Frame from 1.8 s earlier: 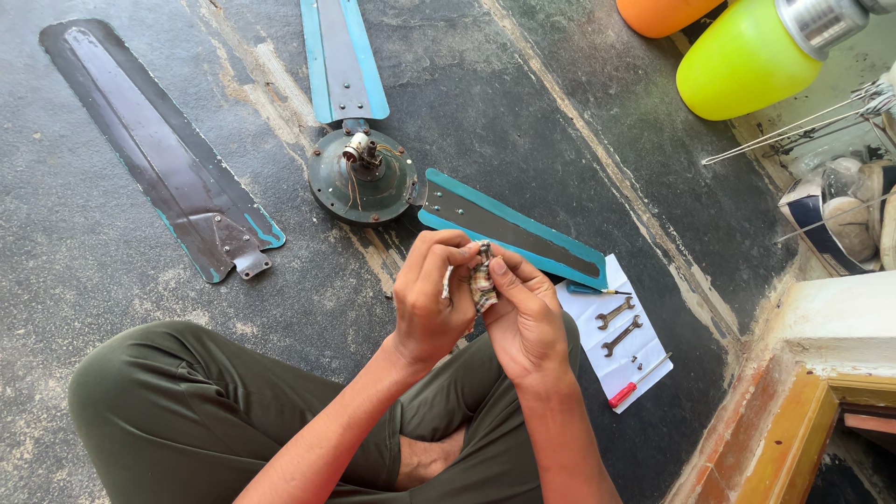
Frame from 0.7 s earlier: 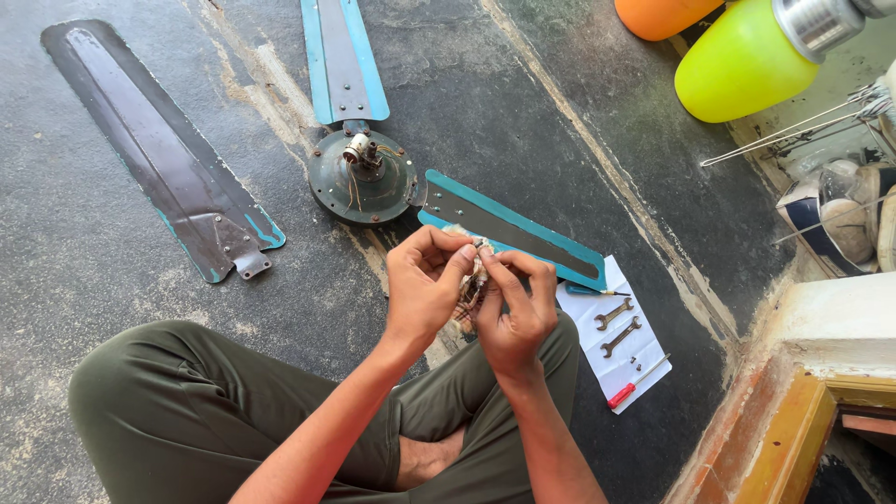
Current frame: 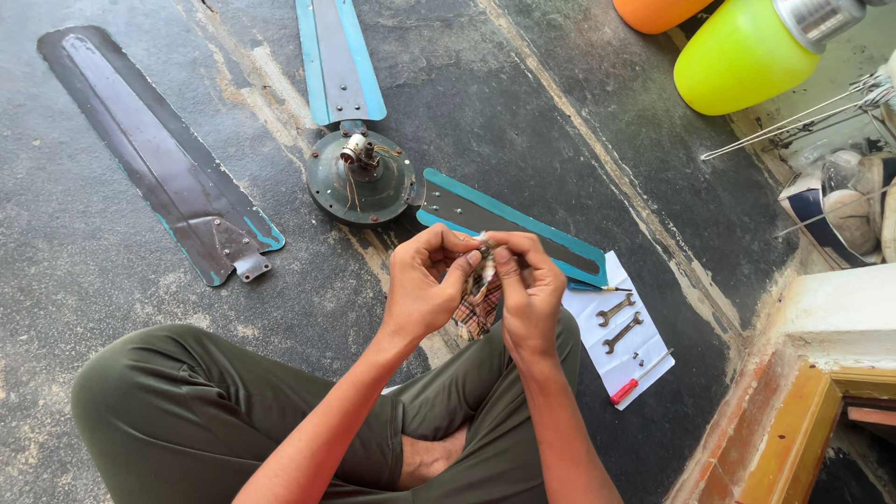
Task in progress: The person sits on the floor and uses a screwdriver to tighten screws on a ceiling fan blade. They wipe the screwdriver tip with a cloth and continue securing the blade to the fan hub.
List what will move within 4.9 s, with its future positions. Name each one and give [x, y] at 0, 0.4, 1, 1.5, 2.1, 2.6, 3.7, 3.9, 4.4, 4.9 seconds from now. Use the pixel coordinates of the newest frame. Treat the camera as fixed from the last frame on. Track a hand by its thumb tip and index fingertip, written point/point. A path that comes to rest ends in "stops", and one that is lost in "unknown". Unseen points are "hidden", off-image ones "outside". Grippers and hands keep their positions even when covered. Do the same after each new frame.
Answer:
plaid cloth rag: [477, 297] [467, 297] [423, 327] [428, 318] stops
small dark screw: [484, 252] [464, 252] [442, 251] [436, 277] [439, 273] [517, 272] [597, 350] [598, 351] [604, 355] [610, 360]
left hand: [475, 255]/[472, 253] [464, 249]/[459, 250] [436, 253]/[432, 251] [429, 275]/[427, 274] [434, 270]/[429, 263] [447, 277]/[448, 275] [435, 294]/[436, 289] [433, 287]/[433, 284] [437, 287]/[440, 282] [366, 291]/[372, 271]
right hand: [499, 250]/[491, 241] [483, 260]/[475, 259] [424, 301]/[425, 295] [443, 282]/[440, 274] [441, 282]/[445, 266] [515, 280]/[523, 270] [592, 353]/[599, 345] [594, 354]/[602, 346] [584, 302]/[594, 294] [425, 278]/[429, 268]

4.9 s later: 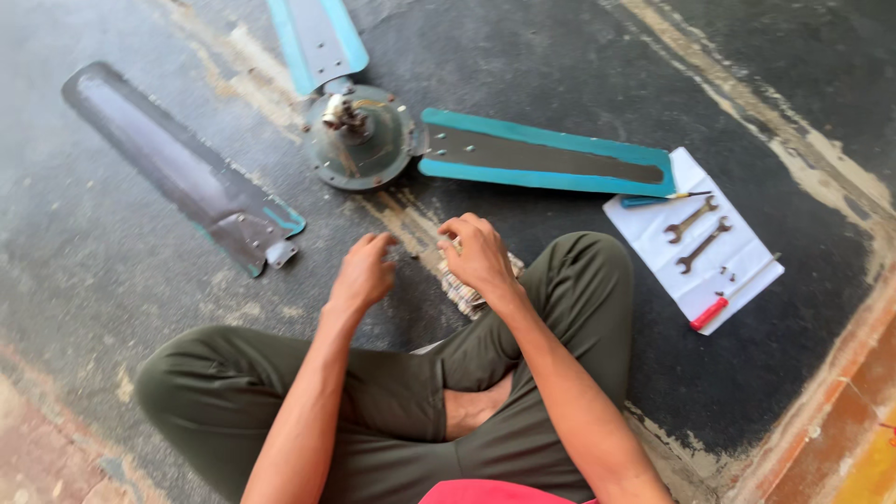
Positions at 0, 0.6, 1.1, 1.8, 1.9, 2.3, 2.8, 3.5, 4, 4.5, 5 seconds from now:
plaid cloth rag: [469, 287] [458, 275] [455, 245] [444, 264] [445, 266] [444, 265] [441, 264] [442, 271] [443, 271] [442, 276] [437, 279]
small dark screw: [414, 256] [421, 248] [427, 240] hidden hidden hidden hidden [424, 228] [423, 232] [427, 243] [427, 240]
left hand: [392, 265]/[394, 243] [399, 258]/[403, 249] [421, 238]/[426, 233] [426, 245]/[422, 241] [427, 245]/[425, 241] [432, 246]/[431, 239] [431, 248]/[430, 235] [417, 238]/[418, 224] [418, 236]/[417, 231] [422, 241]/[409, 230] [421, 241]/[413, 239]
right hand: [443, 242]/[445, 230] [435, 267]/[458, 259] [458, 224]/[455, 223] [443, 240]/[440, 238] [446, 240]/[444, 239] [452, 241]/[457, 236] [447, 235]/[452, 231] [446, 225]/[446, 219] [435, 237]/[427, 228] [431, 246]/[426, 238] [431, 241]/[429, 236]

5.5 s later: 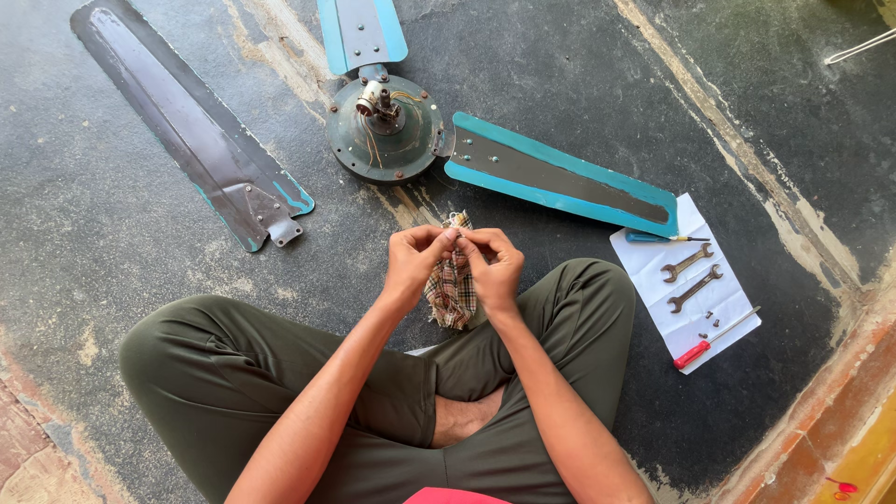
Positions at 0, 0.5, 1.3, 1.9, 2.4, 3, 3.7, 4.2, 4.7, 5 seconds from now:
left hand: [452, 233]/[457, 234] [448, 240]/[448, 221] [447, 237]/[454, 225] [452, 240]/[453, 236] [452, 242]/[458, 234] [448, 243]/[454, 235] [454, 241]/[455, 243] [453, 236]/[453, 239] [452, 236]/[453, 238] [433, 226]/[434, 230]
right hand: [461, 239]/[462, 232] [457, 246]/[456, 238] [494, 230]/[494, 215] [461, 243]/[458, 233] [472, 237]/[464, 234] [471, 239]/[460, 238] [466, 238]/[462, 235] [468, 240]/[469, 231] [478, 233]/[469, 233] [500, 224]/[502, 222]

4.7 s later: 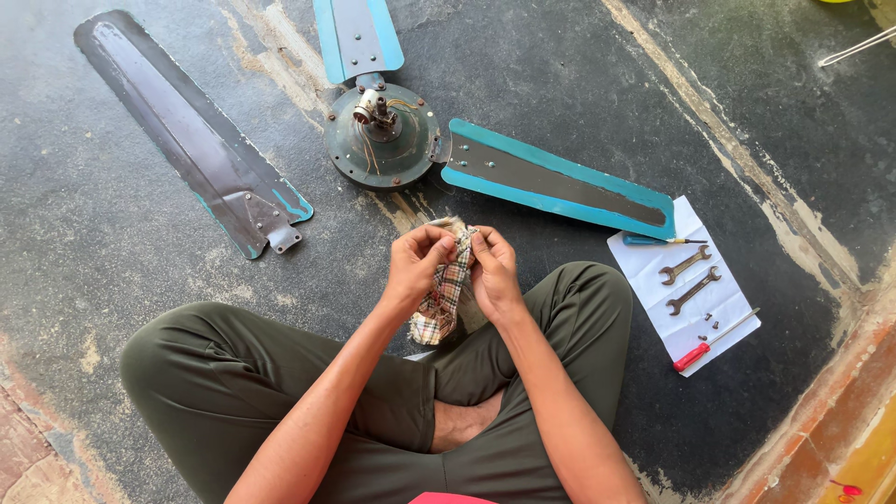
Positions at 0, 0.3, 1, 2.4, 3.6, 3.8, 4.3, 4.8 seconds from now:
plaid cloth rag: [441, 286] [452, 269] [451, 272] [530, 261] [687, 266] [674, 313] [657, 337] [646, 346]
small dark screw: hidden hidden hidden hidden [787, 246] [778, 283] [703, 313] [694, 317]
left hand: [451, 239]/[453, 241] [433, 229]/[433, 233] [428, 224]/[435, 231] [526, 230]/[523, 226] [674, 238]/[688, 212] [661, 287]/[693, 284] [651, 312]/[673, 316] [644, 320]/[659, 326]
right hand: [477, 235]/[468, 236] [499, 226]/[501, 225] [467, 274]/[466, 223] [536, 233]/[542, 225] [789, 260]/[796, 259] [770, 281]/[779, 278] [700, 314]/[717, 305] [688, 318]/[710, 306]

